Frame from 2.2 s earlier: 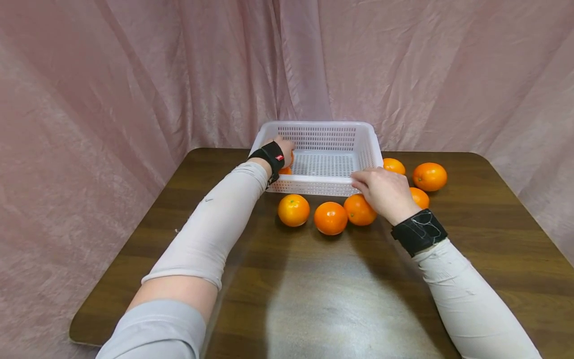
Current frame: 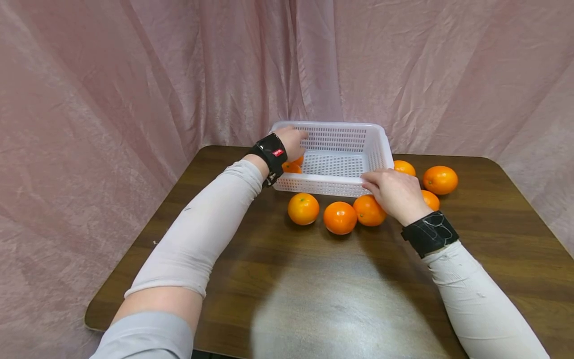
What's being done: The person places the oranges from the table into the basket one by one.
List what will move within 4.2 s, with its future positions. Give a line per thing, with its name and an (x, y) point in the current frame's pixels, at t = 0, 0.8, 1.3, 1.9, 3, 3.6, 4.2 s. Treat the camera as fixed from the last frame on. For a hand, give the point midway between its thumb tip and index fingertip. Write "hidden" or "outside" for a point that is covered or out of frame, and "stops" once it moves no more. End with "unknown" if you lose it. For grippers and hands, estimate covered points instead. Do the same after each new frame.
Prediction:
left hand: (305, 143) (296, 147) (294, 150) (289, 159) (278, 176) stops

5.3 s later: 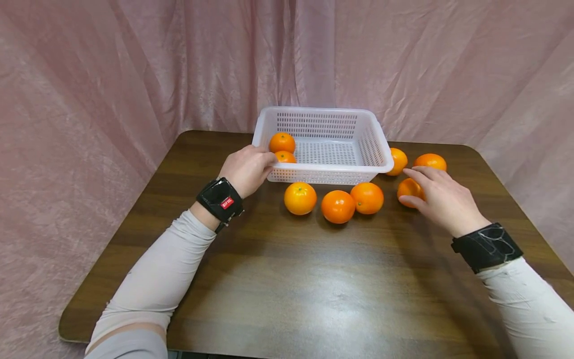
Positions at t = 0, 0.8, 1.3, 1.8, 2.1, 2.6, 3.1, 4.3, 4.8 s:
bright orange: (412, 192) (412, 192) (412, 192) (412, 192) (412, 193) (413, 192) (413, 192) (415, 177) (410, 161)

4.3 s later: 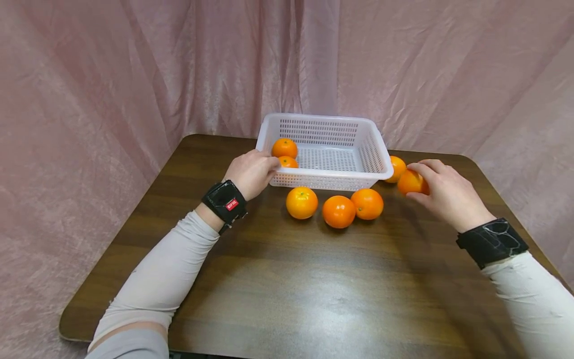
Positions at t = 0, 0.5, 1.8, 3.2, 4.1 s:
bright orange: (413, 183) (409, 168) (364, 154) (330, 154) (315, 157)
right hand: (404, 183) (399, 170) (355, 153) (321, 155) (306, 156)

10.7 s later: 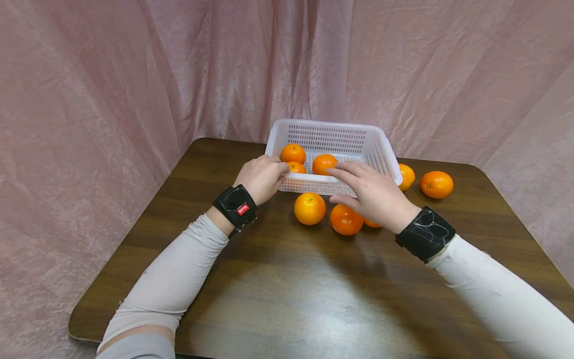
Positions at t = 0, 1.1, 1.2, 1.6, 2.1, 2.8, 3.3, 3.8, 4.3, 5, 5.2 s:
right hand: (326, 186) (332, 200) (332, 201) (333, 206) (333, 213) (333, 220) stops

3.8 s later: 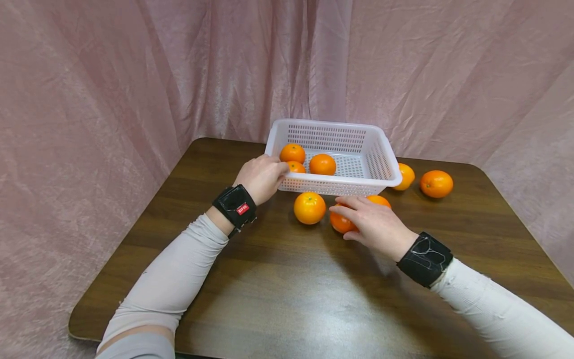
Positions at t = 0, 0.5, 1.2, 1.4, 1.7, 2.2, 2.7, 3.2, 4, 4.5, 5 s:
dark reddish orange: (345, 218) (345, 218) (345, 218) (345, 218) (345, 218) (345, 216) (346, 211) (347, 201) (344, 182) (339, 171) (335, 160)
right hand: (334, 223) (336, 223) (336, 222) (336, 222) (335, 223) (335, 220) (337, 215) (340, 205) (337, 185) (331, 174) (327, 163)

